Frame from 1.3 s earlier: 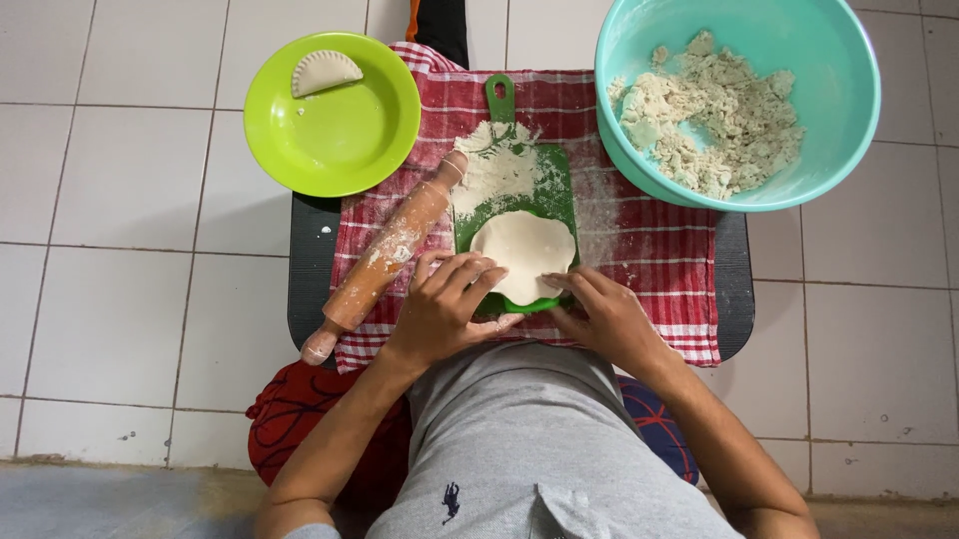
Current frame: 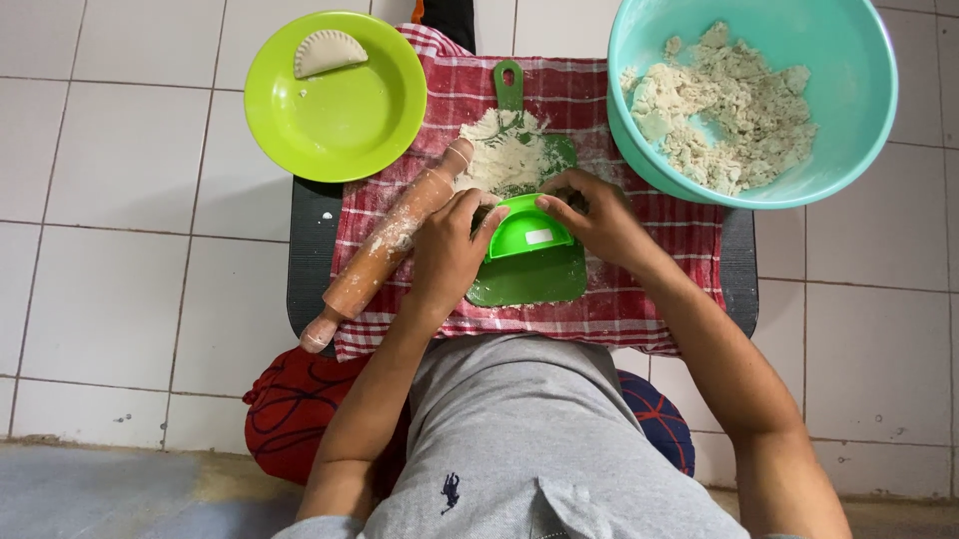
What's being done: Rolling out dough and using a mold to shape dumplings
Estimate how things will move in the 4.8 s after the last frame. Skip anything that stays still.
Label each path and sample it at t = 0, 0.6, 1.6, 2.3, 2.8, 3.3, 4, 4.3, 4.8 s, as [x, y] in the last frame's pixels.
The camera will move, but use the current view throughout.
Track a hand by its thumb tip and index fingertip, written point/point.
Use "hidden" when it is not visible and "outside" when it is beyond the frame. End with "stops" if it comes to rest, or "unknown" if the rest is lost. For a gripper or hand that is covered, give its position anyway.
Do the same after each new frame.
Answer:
bright green dumpling mold: [527, 229] [531, 238] [568, 245] [547, 241] [535, 235] [541, 234] [536, 243] [528, 247] [538, 243]
flattened white dough piece: hidden hidden hidden [542, 233] [533, 232] [536, 232] [534, 234] [541, 237] [562, 231]
left hand: [506, 210]/[494, 206] [515, 218]/[506, 217] [551, 219]/[548, 213] [536, 249]/[536, 197] [529, 263]/[524, 209] [518, 254]/[518, 218] [488, 248]/[494, 234] [510, 237]/[511, 226] [540, 228]/[533, 214]
right hand: [538, 195]/[538, 188] [543, 258]/[549, 216] [574, 273]/[581, 213] [562, 268]/[559, 215] [548, 256]/[549, 207] [545, 250]/[551, 214] [546, 254]/[550, 218] [544, 255]/[542, 220] [542, 252]/[540, 204]

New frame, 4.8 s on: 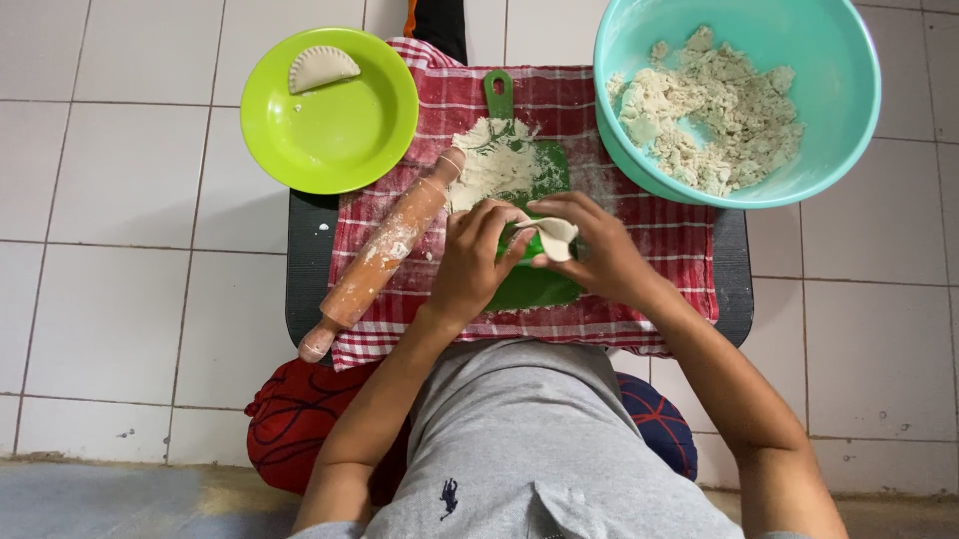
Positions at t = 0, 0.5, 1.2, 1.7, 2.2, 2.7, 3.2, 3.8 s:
bright green dumpling mold: [526, 246] [523, 243] [526, 241] [505, 228] stops
flattened white dough piece: [553, 235] [557, 220] [565, 205] [527, 229] [504, 237] [516, 203] [510, 227] [513, 238]
left hand: [532, 233]/[525, 218] [541, 260]/[517, 225] [535, 236]/[515, 207] [535, 250]/[507, 177] [525, 235]/[521, 229] [512, 218]/[505, 192] [524, 243]/[508, 189] [517, 261]/[511, 215]
right hand: [535, 255]/[531, 209] [569, 213]/[568, 211] [585, 197]/[567, 192] [553, 238]/[539, 225] [535, 237]/[541, 221] [533, 229]/[536, 207] [523, 242]/[528, 204] [521, 242]/[515, 228]

